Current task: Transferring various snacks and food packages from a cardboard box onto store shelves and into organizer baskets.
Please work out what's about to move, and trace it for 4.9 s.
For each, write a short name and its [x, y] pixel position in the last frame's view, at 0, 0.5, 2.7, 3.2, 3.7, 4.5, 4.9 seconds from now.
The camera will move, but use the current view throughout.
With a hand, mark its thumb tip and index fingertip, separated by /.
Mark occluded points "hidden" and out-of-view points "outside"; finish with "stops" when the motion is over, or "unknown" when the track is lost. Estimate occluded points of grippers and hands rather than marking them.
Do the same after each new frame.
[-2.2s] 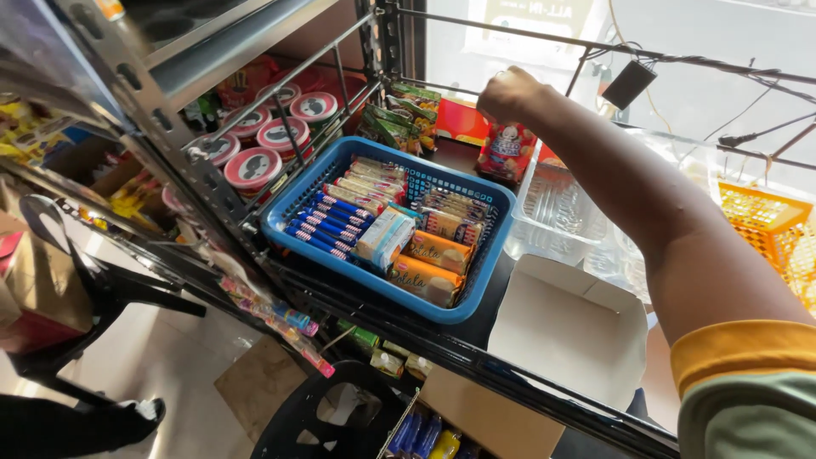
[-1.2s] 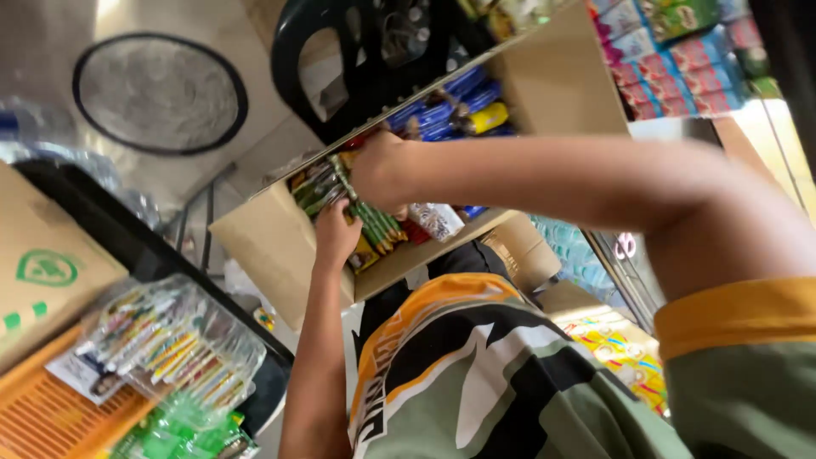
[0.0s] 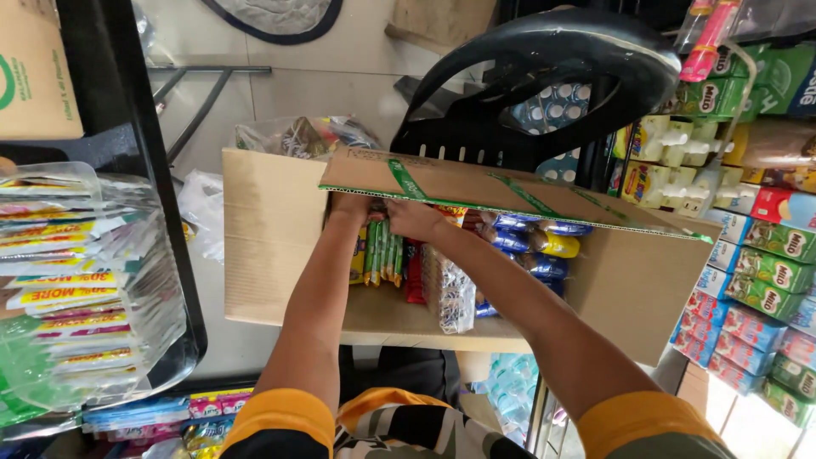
stack of green and brown Koko Krunch packets: [374, 210] [391, 196] hidden hidden [659, 50] outside outside
left hand: [377, 174]/[369, 155] [385, 214]/[373, 175] unknown
right hand: [404, 224]/[403, 218] [438, 219]/[432, 209] outside outside outside outside outside

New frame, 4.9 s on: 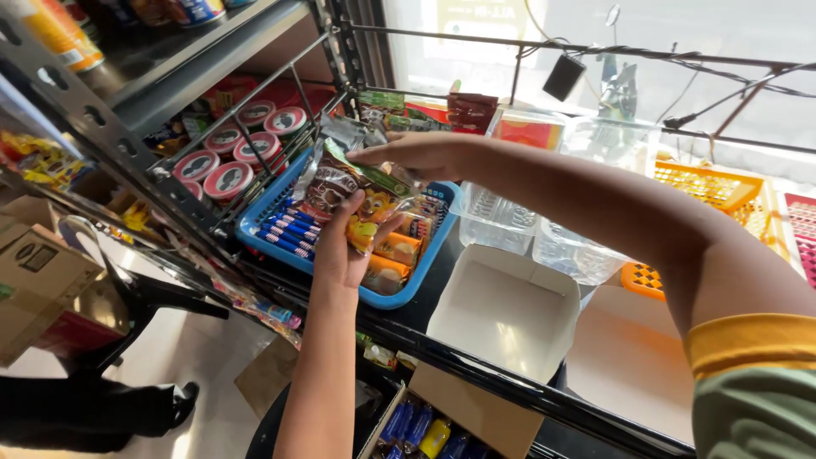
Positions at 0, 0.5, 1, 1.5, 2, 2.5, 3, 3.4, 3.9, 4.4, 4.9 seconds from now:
stack of green and brown Koko Krunch packets: [357, 189] [357, 185] [386, 109] [388, 170] [411, 162] [424, 123] [419, 151] [427, 160] [425, 163] [427, 169] [437, 180]
left hand: [354, 196]/[361, 178] [340, 191]/[352, 169] [322, 182]/[276, 180] [347, 150]/[387, 145] [381, 151]/[403, 137] [410, 159]/[399, 129] [412, 150]/[385, 128] [431, 147]/[409, 136] [452, 188]/[423, 121] [447, 173]/[417, 131] [455, 191]/[412, 150]
right hand: [354, 148]/[361, 154] [373, 170]/[375, 146] [395, 150]/[406, 91] [393, 210]/[343, 159] [412, 142]/[392, 76] [425, 136]/[423, 114] [424, 157]/[435, 162] [452, 124]/[446, 137] [452, 176]/[447, 159] [447, 144]/[454, 129] [461, 142]/[470, 141]

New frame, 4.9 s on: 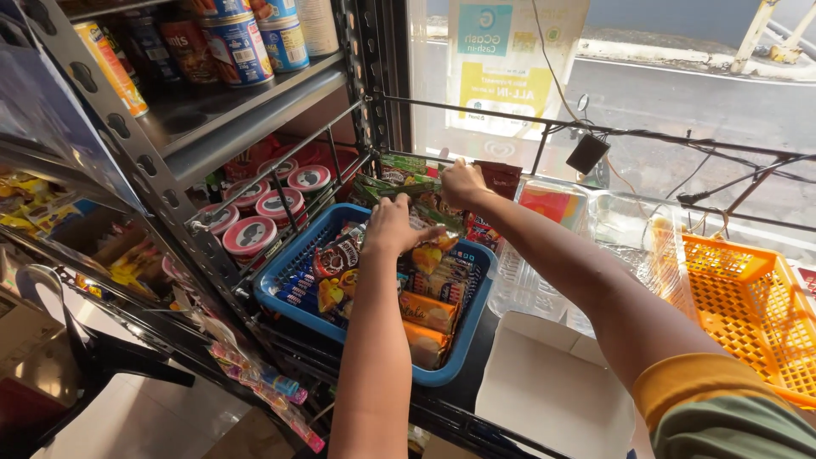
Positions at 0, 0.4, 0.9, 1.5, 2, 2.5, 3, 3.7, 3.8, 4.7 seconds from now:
stack of green and brown Koko Krunch packets: [423, 223] [418, 214] [406, 198] [408, 199] [423, 212] [430, 210] [414, 213] [425, 210] [428, 215] [428, 230]
left hand: [443, 234]/[401, 195] [410, 211]/[394, 200] [362, 186]/[353, 180] [378, 199]/[372, 188] [403, 209]/[403, 203] [427, 229]/[405, 194] [464, 244]/[446, 250] [449, 229]/[429, 246] [443, 229]/[425, 249] [408, 221]/[401, 229]
right hand: [444, 189]/[453, 188] [447, 187]/[445, 170] [433, 219]/[414, 201] [439, 234]/[423, 210] [438, 203]/[427, 195] [428, 193]/[453, 220] [442, 229]/[441, 215] [420, 202]/[437, 205] [412, 187]/[416, 188] [406, 208]/[405, 197]

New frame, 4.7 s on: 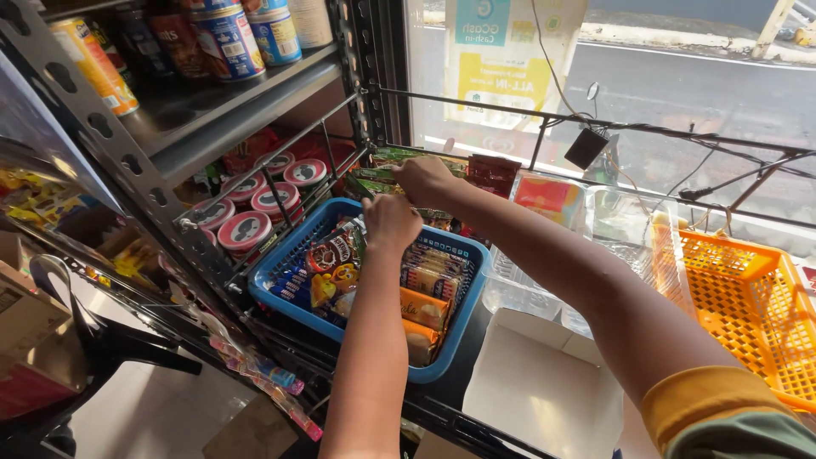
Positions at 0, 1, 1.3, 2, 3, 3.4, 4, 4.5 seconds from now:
stack of green and brown Koko Krunch packets: [427, 210] [372, 186] stops
green and brown Koko Krunch packet: [334, 263] [334, 263] [334, 263] [316, 238] [359, 161] [357, 183] [357, 181] [359, 189]
left hand: [410, 207]/[403, 215] [376, 208]/[376, 216] [365, 192]/[360, 198] [297, 249]/[292, 257] [312, 228]/[306, 233] [310, 230]/[305, 235] [306, 230]/[301, 235] [314, 233]/[292, 230]
right hand: [408, 194]/[407, 183] [377, 175]/[377, 171] [364, 169]/[355, 146] [317, 245]/[341, 215] [362, 160]/[365, 143] [363, 199]/[357, 181] [364, 199]/[369, 186] [337, 190]/[338, 167]

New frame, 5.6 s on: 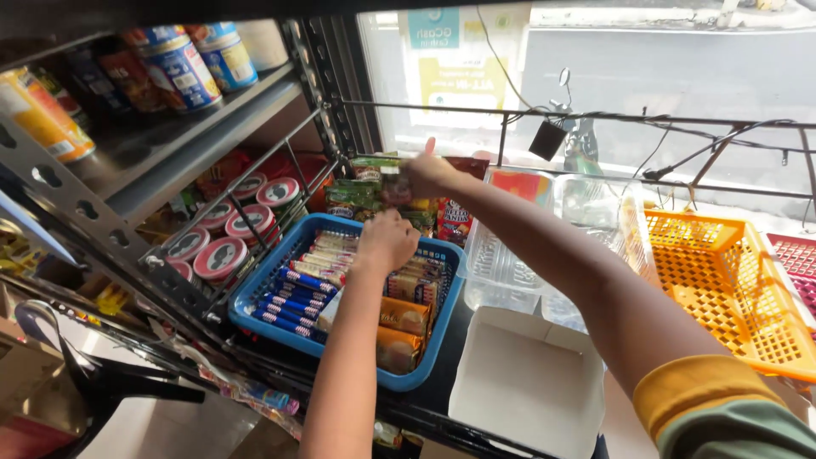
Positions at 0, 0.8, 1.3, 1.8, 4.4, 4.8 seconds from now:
left hand: [410, 226]/[407, 228] [417, 225]/[405, 243] [424, 224]/[405, 243] [414, 222]/[401, 233] outside outside
right hand: [418, 187]/[412, 182] [395, 199]/[403, 200] [388, 202]/[407, 206] [391, 195]/[399, 189] outside outside

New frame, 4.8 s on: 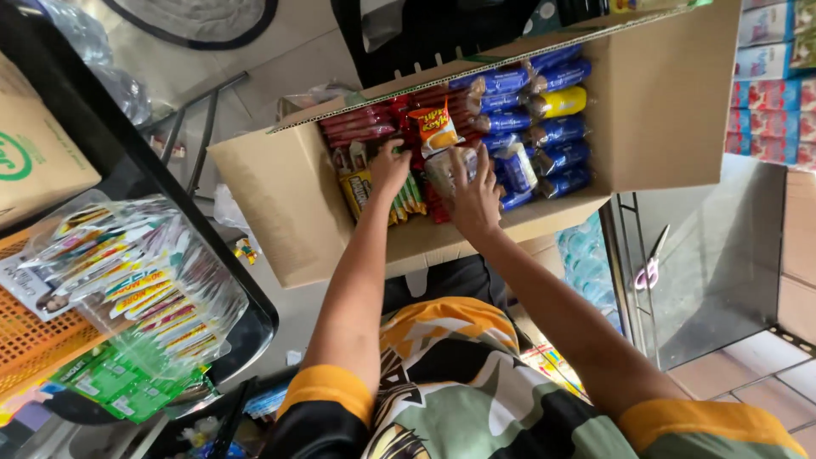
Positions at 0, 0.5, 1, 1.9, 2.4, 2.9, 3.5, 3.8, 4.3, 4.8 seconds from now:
clear multipack of crackers: [451, 170] [417, 155] [408, 154] [343, 173] [276, 147] [264, 154] [252, 188] stops
blue and cream biscuit pack: [514, 168] [514, 168] [514, 168] [514, 168] [471, 155] [486, 162] [501, 181] [541, 205] [594, 233] [567, 226]
left hand: [409, 152]/[400, 142] [340, 175]/[327, 160] [327, 188]/[315, 155] [357, 189]/[314, 166] [308, 154]/[229, 123] [299, 147]/[232, 131] [408, 189]/[411, 170] [453, 225]/[448, 167] [435, 196]/[421, 172] [433, 204]/[422, 177]
right hand: [437, 196]/[452, 150] [413, 178]/[421, 133] [404, 178]/[410, 130] [360, 211]/[378, 139] [435, 180]/[438, 157] [448, 189]/[455, 159] [453, 195]/[463, 168] [476, 203]/[476, 177] [481, 223]/[488, 217] [447, 202]/[455, 195]

